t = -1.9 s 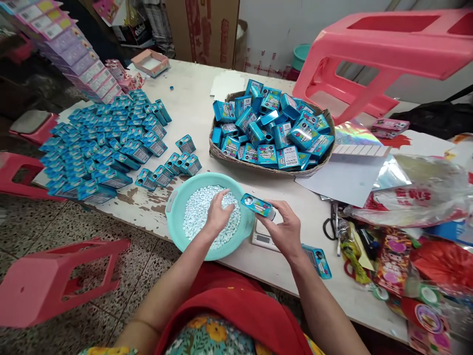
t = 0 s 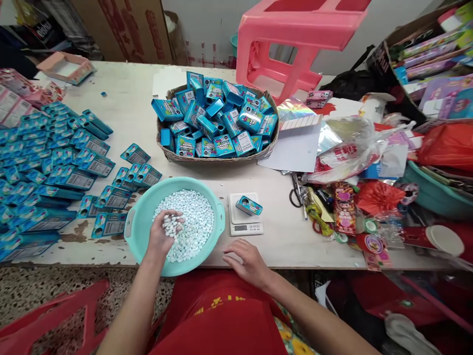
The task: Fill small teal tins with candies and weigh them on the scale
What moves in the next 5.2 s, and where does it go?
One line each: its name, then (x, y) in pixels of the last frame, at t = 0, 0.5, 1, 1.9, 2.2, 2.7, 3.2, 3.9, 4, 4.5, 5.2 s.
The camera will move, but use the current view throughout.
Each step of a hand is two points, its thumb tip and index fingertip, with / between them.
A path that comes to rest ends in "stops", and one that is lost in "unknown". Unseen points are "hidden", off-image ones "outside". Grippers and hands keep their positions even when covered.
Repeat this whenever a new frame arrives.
small teal candy tin: (249, 205) (249, 205) (249, 205) (248, 205) (213, 217) (204, 214) (254, 208) (250, 205) stops
small teal candy tin: (185, 147) (185, 147) (185, 147) (185, 147) (185, 147) (185, 147) (185, 147) (184, 136) (191, 153) (223, 259) (204, 251)
left hand: (169, 212)/(173, 215) (175, 206)/(178, 210) (180, 214)/(180, 221) (181, 215)/(184, 225) (158, 200)/(171, 214) (153, 195)/(166, 209) (37, 106)/(1, 93) (187, 142)/(180, 134) (179, 148)/(171, 136) (213, 238)/(214, 243) (203, 234)/(203, 232)
right hand: (225, 260)/(222, 257) (264, 220)/(273, 215) (267, 221)/(272, 216) (249, 210)/(254, 202) (215, 226)/(217, 213) (205, 225)/(207, 213) (252, 211)/(259, 205) (256, 212)/(265, 202) (247, 214)/(254, 202) (220, 268)/(218, 249) (199, 250)/(207, 240)

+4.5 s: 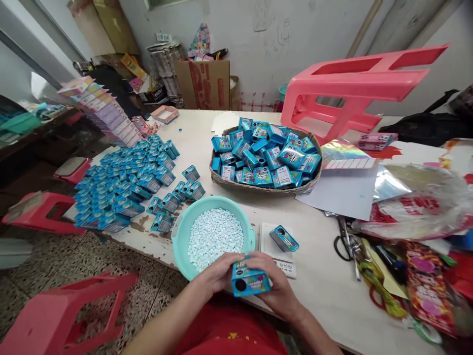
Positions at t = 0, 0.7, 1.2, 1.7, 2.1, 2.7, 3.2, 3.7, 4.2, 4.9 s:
small teal candy tin: (251, 279) (232, 267) (225, 244) (218, 238) (216, 236) (218, 238) (224, 238) (236, 233) (223, 240) (223, 237)
left hand: (245, 254)/(245, 260) (232, 253)/(232, 251) (209, 220)/(211, 222) (199, 208)/(201, 210) (196, 206)/(199, 217) (196, 204)/(203, 213) (194, 204)/(201, 209) (222, 264)/(222, 258) (206, 220)/(206, 223) (205, 206)/(206, 215)
right hand: (248, 285)/(250, 264) (229, 263)/(237, 257) (219, 250)/(225, 240) (208, 241)/(213, 231) (206, 240)/(211, 230) (208, 240)/(212, 230) (214, 240)/(220, 230) (225, 236)/(233, 227) (216, 244)/(218, 235) (214, 241)/(218, 231)

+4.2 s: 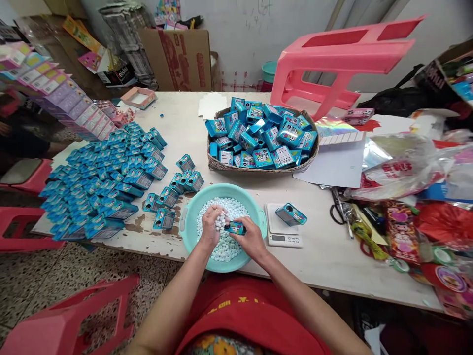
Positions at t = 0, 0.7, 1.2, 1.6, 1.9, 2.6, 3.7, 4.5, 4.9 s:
small teal candy tin: (291, 215) (291, 215) (291, 215) (291, 215) (291, 215) (291, 215) (247, 221) (230, 221) (176, 199)
small teal candy tin: (235, 228) (235, 225) (235, 224) (236, 225) (265, 246) (330, 249) stops
left hand: (221, 210)/(220, 213) (220, 196)/(221, 205) (223, 196)/(224, 206) (222, 191)/(223, 199) (228, 210)/(227, 215) (236, 220)/(235, 223) (236, 218)/(243, 216) (225, 226)/(230, 215) (176, 201)/(168, 196)
right hand: (232, 233)/(233, 223) (232, 230)/(235, 220) (235, 230)/(237, 220) (238, 234)/(242, 222) (271, 255)/(277, 242) (302, 223)/(317, 214) (245, 227)/(248, 217) (238, 228)/(242, 212) (323, 247)/(348, 247)

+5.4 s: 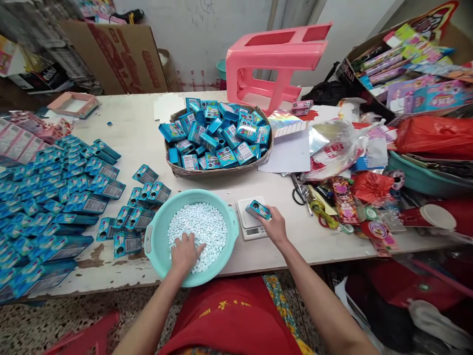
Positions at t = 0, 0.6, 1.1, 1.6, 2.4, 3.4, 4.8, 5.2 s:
small teal candy tin: (259, 210) (258, 210) (245, 212) (208, 234) (214, 230) (257, 209) stops
small teal candy tin: (226, 157) (226, 157) (226, 157) (226, 157) (226, 157) (227, 152) (223, 248) (206, 233)
left hand: (203, 243)/(193, 235) (191, 221)/(195, 226) (190, 211)/(191, 218) (180, 206)/(184, 217) (204, 227)/(207, 223) (233, 151)/(223, 149) (210, 257)/(210, 251) (183, 226)/(183, 229)
right hand: (257, 213)/(262, 207) (281, 213)/(281, 209) (241, 218)/(246, 208) (202, 239)/(205, 227) (208, 238)/(210, 225) (266, 208)/(278, 197) (225, 240)/(226, 232) (202, 241)/(204, 230)

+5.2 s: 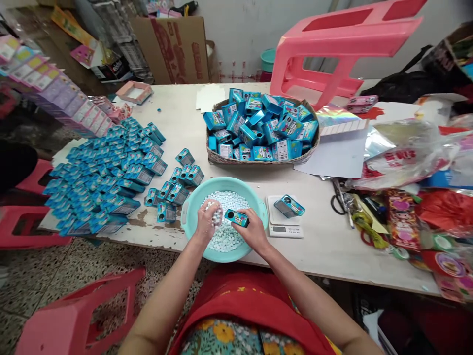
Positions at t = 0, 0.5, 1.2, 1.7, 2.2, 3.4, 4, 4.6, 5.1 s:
small teal candy tin: (236, 217) (231, 222) (231, 217) (232, 216) (239, 213) (233, 218) (232, 217) (252, 222) (333, 232)
left hand: (220, 204)/(219, 208) (216, 194)/(217, 203) stops
right hand: (234, 223)/(237, 213) (225, 226)/(227, 215) (225, 223)/(227, 212) (230, 223)/(233, 212) (237, 218)/(243, 207) (227, 222)/(230, 211) (230, 221)/(233, 210) (253, 227)/(258, 215) (334, 230)/(350, 232)

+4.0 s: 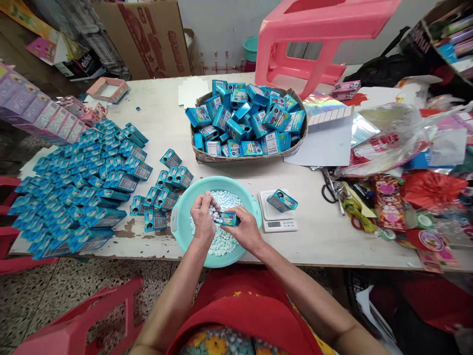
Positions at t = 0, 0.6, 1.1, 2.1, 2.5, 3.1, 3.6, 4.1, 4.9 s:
small teal candy tin: (282, 201) (282, 201) (282, 201) (241, 206) (262, 202) (281, 198) (281, 198) (284, 198) (236, 215)
small teal candy tin: (225, 218) (245, 222) (325, 221) stops
left hand: (208, 191)/(211, 202) (202, 186)/(204, 194) (229, 209)/(225, 215) (215, 190)/(225, 197) (225, 208)/(221, 203) (224, 210)/(222, 208) (250, 189)/(247, 185) (284, 202)/(288, 195) (210, 194)/(221, 198)
right hand: (222, 224)/(224, 212) (246, 229)/(250, 215) (327, 220)/(342, 220) (240, 212)/(241, 201) (267, 207)/(272, 197) (296, 215)/(307, 206) (315, 241)/(315, 240) (304, 233)/(306, 229) (236, 214)/(237, 204)

